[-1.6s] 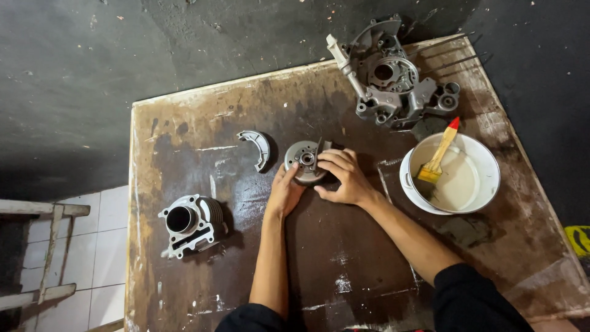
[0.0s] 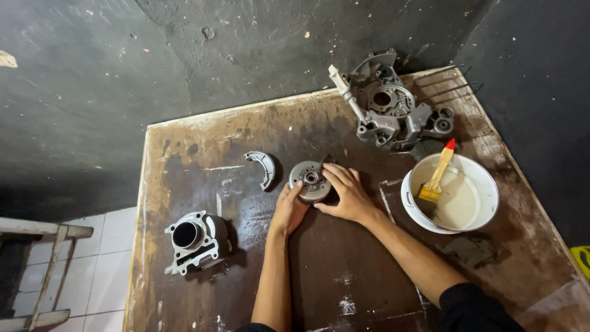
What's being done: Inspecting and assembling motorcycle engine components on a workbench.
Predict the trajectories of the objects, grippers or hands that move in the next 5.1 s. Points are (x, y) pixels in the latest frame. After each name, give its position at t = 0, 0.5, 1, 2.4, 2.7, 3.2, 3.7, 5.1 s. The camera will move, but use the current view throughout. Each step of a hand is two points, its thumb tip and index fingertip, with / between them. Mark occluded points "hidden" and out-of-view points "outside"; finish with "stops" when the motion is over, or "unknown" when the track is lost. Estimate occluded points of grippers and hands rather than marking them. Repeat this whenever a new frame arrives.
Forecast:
dark piece of sandpaper: (327, 162) (328, 164) (328, 164) (326, 166) (327, 190) (326, 165) (326, 165) (325, 170)
right hand: (317, 206)/(323, 171) (317, 207)/(322, 180) (319, 207)/(322, 179) (320, 207)/(322, 182) (319, 206)/(323, 185) (319, 207)/(322, 173) stops

